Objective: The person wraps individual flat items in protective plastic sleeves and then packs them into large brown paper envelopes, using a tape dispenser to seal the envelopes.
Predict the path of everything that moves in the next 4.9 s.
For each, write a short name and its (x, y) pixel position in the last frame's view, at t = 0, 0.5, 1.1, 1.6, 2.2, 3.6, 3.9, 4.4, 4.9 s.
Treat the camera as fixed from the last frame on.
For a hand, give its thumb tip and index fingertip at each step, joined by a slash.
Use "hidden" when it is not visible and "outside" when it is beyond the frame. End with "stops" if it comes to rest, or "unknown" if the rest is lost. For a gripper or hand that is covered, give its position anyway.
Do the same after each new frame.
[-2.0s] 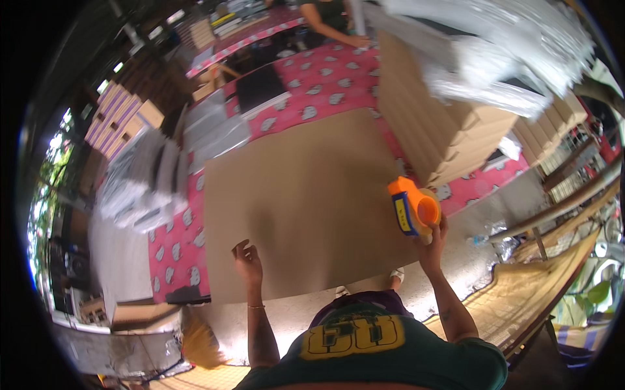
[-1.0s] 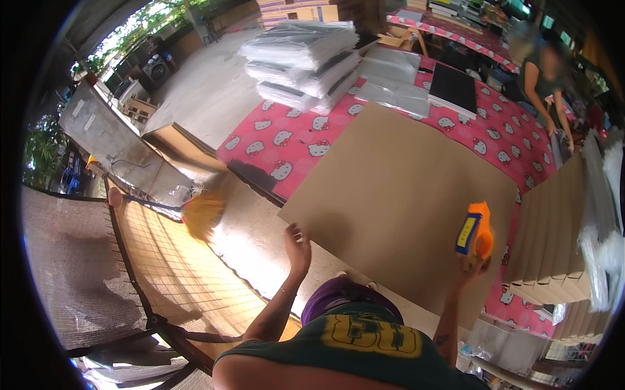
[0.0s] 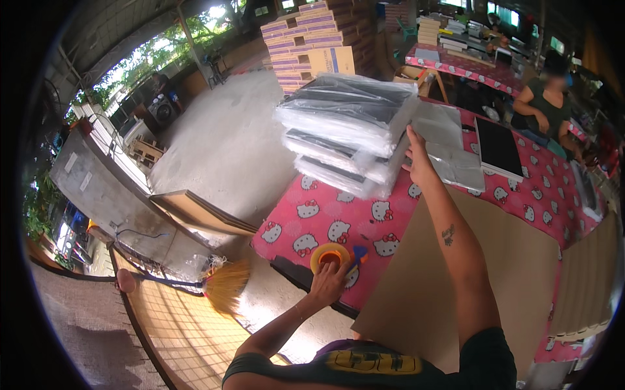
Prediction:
bundle of black flat items in plastic sleeves: (347, 107) (341, 109) (352, 112) (393, 96) (485, 264) (471, 286) (465, 285) (467, 296) (494, 301)
crumpled clear plastic piece: hidden hidden hidden hidden hidden (534, 369) (519, 375) hidden hidden
left hand: (347, 280)/(350, 261) (306, 102)/(303, 103) (287, 109)/(292, 103) (317, 54)/(301, 53) (411, 291)/(420, 273) (469, 283)/(481, 251) (461, 286)/(475, 236) (456, 294)/(476, 241) (474, 314)/(494, 272)
right hand: (408, 126)/(413, 132) (382, 118)/(397, 118) (386, 111)/(394, 117) (443, 129)/(427, 131) (525, 309)/(530, 295) (535, 362)/(536, 357) (523, 386)/(521, 384) unknown

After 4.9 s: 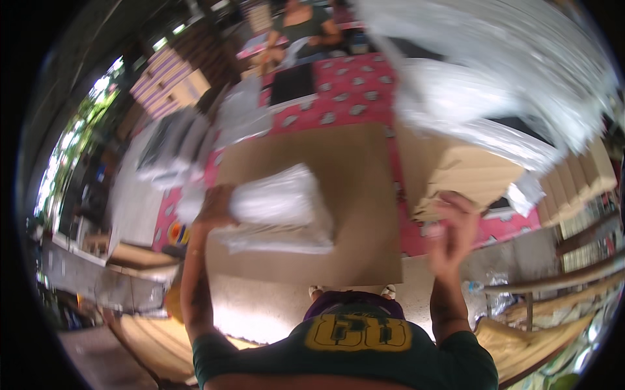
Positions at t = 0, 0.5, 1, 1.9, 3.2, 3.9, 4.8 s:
bundle of black flat items in plastic sleeves: (273, 210) (247, 217) (251, 217) (247, 219) (244, 191) (258, 195) (242, 201)
left hand: (236, 225)/(233, 187) (232, 226)/(226, 184) (194, 177)/(197, 153) (194, 203)/(194, 188) (235, 223)/(230, 207) (239, 226)/(240, 214) (197, 202)/(188, 167)
right hand: (422, 226)/(437, 197) (261, 229)/(254, 185) (264, 228)/(260, 188) (258, 231)/(254, 192) (189, 206)/(181, 162) (232, 203)/(243, 153) (266, 192)/(290, 125)

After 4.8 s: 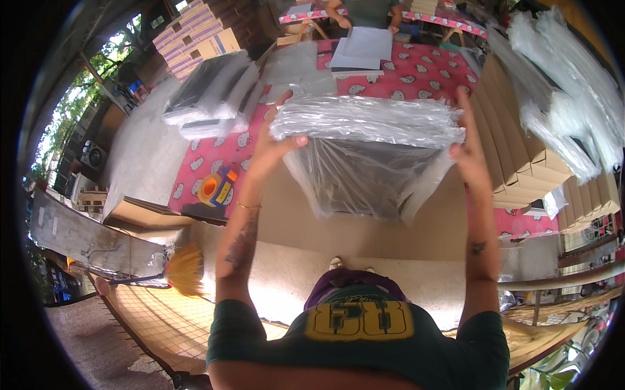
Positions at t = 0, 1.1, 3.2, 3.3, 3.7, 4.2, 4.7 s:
bundle of black flat items in plastic sleeves: (367, 151) (367, 137) (353, 129) (353, 129) (353, 129) (353, 129) hidden
large brown wrapping paper sheet: (361, 195) (361, 195) (359, 178) (357, 178) (354, 174) (360, 166) (360, 165)
left hand: (310, 140)/(292, 98) (329, 184)/(324, 177) (259, 185)/(249, 182) (258, 184)/(248, 182) (246, 176)/(243, 176) (302, 161)/(302, 155) (326, 156)/(326, 153)
right hand: (449, 145)/(458, 92) (404, 197)/(414, 185) (459, 179)/(466, 174) (460, 177)/(465, 172) (463, 161)/(457, 162) (370, 164)/(375, 144) (409, 152)/(409, 144)

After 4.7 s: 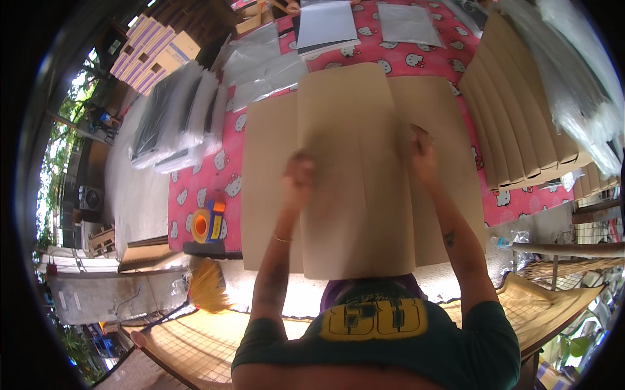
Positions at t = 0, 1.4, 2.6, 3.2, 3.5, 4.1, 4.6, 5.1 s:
large brown wrapping paper sheet: (353, 171) (366, 172) (370, 173) (357, 169) (360, 163) (356, 172) (358, 174) (357, 182)
left hand: (312, 168)/(311, 162) (360, 168)/(349, 136) (375, 177)/(367, 174) (292, 198)/(290, 196) (325, 132)/(320, 134) (322, 149)/(320, 139) (333, 157)/(323, 137) (372, 189)/(363, 157)
right hand: (409, 141)/(407, 129) (372, 181)/(378, 161) (375, 172)/(377, 157) (373, 177)/(377, 165) (373, 182)/(376, 171) (396, 165)/(402, 151) (387, 189)/(404, 172) (381, 183)/(380, 166)

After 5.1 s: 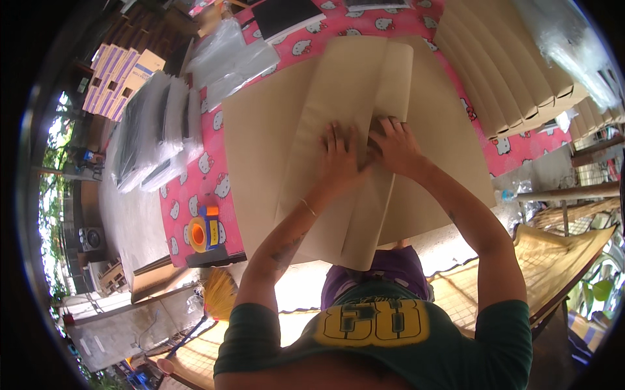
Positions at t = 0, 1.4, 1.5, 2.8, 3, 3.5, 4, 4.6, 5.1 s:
orange and blue tape dispenser: (203, 231) (203, 231) (203, 231) (369, 130) (374, 126) (378, 120) (370, 117) (366, 144) (354, 208)
large brown wrapping paper sheet: (347, 151) (344, 160) (343, 156) (366, 134) (366, 134) (366, 134) (366, 132) (371, 134) (370, 138)
left hand: (365, 158)/(349, 127) (348, 234)/(316, 231) (315, 247)/(289, 247) (354, 136)/(347, 114) (357, 134)/(350, 112) (369, 118)/(358, 103) (378, 92)/(370, 93) (375, 120)/(364, 126) (361, 192)/(352, 187)
right hand: (373, 150)/(369, 132) (375, 143)/(362, 132) (375, 144)/(362, 132) (360, 94)/(358, 109) (358, 101)/(358, 110) (367, 99)/(361, 98) (373, 77)/(367, 68) (367, 106)/(360, 81) (349, 169)/(332, 148)

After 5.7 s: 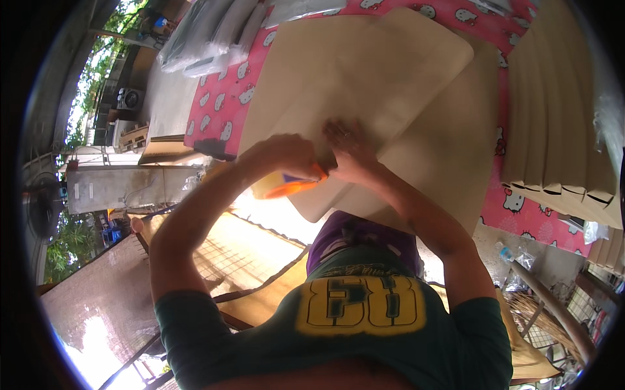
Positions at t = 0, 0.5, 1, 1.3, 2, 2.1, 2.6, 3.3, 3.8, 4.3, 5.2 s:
orange and blue tape dispenser: (288, 180) (270, 107) (399, 53) (404, 36) (237, 113) (233, 115) stops
large brown wrapping paper sheet: (363, 112) (364, 106) (361, 100) (343, 106) (333, 121) (322, 120) (363, 108) (347, 117) (360, 109) (367, 109) (372, 110)
left hand: (302, 189)/(300, 181) (261, 114)/(260, 93) (395, 67)/(396, 45) (409, 42)/(413, 24) (274, 108)/(268, 91) (292, 101)/(297, 97) (332, 118)/(339, 108) (329, 116)/(339, 109) (319, 122)/(326, 112) (323, 155)/(329, 148) (345, 236)/(353, 220)
right hand: (328, 166)/(326, 128) (310, 234)/(308, 219) (357, 171)/(398, 151) (361, 165)/(400, 147) (378, 155)/(400, 146) (370, 153)/(392, 144) (408, 135)/(433, 120) (304, 170)/(324, 157) (363, 159)/(375, 153) (366, 164)/(379, 158) (345, 224)/(343, 209)

